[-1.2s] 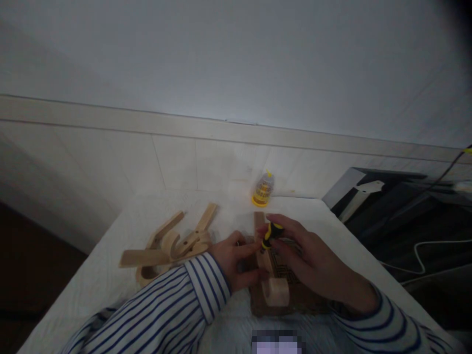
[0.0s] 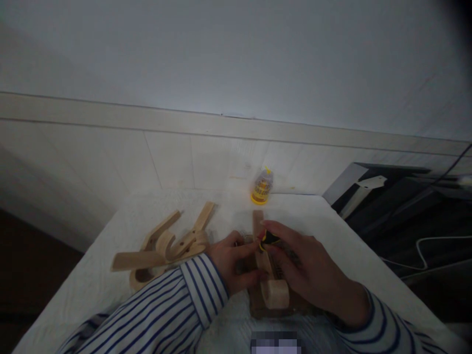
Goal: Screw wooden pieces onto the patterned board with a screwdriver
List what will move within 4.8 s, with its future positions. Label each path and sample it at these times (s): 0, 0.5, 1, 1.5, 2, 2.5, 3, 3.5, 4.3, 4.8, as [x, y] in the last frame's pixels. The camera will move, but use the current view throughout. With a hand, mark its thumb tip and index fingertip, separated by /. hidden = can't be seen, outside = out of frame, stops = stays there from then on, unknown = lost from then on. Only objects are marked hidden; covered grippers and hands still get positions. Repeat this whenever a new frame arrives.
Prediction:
yellow and black screwdriver: [266, 241] [274, 233] [269, 237] [269, 239] [269, 239] [271, 238] [273, 234] [271, 237] [272, 239] [275, 235]
right hand: [273, 248]/[258, 226] [282, 241]/[271, 213] [278, 245]/[263, 222] [277, 246]/[261, 226] [277, 246]/[263, 225] [277, 245]/[267, 221] [281, 243]/[269, 217] [277, 245]/[267, 220] [275, 252]/[267, 226] [280, 244]/[274, 217]

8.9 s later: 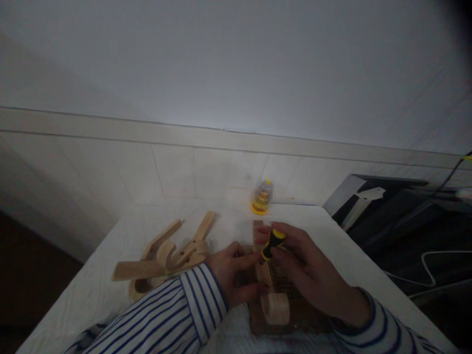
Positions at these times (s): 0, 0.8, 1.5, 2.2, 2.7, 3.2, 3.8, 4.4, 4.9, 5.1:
right hand: [277, 255]/[269, 227] [275, 257]/[271, 233] [274, 259]/[275, 235] [278, 257]/[272, 231] [278, 258]/[277, 233] [277, 258]/[277, 232] [275, 258]/[274, 236] stops

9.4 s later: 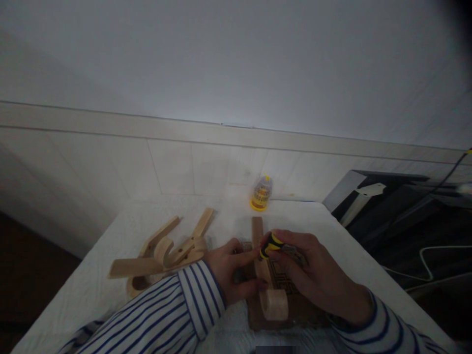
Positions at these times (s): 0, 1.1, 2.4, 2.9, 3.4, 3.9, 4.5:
yellow and black screwdriver: [269, 245] [270, 242] [270, 243] [274, 237] stops
left hand: [262, 290]/[264, 252] [262, 290]/[263, 251] [262, 289]/[264, 249] [276, 254]/[268, 243] [273, 253]/[273, 244] [273, 254]/[275, 249] [274, 247]/[270, 242]
right hand: [278, 257]/[273, 237] [276, 254]/[274, 228] [275, 252]/[273, 229] [283, 245]/[272, 227] [281, 246]/[273, 232] [279, 247]/[274, 233] [281, 241]/[272, 227]

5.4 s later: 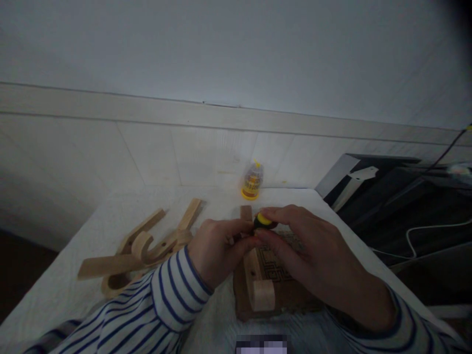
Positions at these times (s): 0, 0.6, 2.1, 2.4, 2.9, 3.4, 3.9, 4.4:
right hand: [264, 234]/[260, 218] [266, 231]/[256, 211] [265, 237]/[256, 219] [262, 235]/[253, 217] [262, 233]/[248, 216] [262, 234]/[251, 218] [260, 232]/[252, 218] [269, 229]/[249, 210]

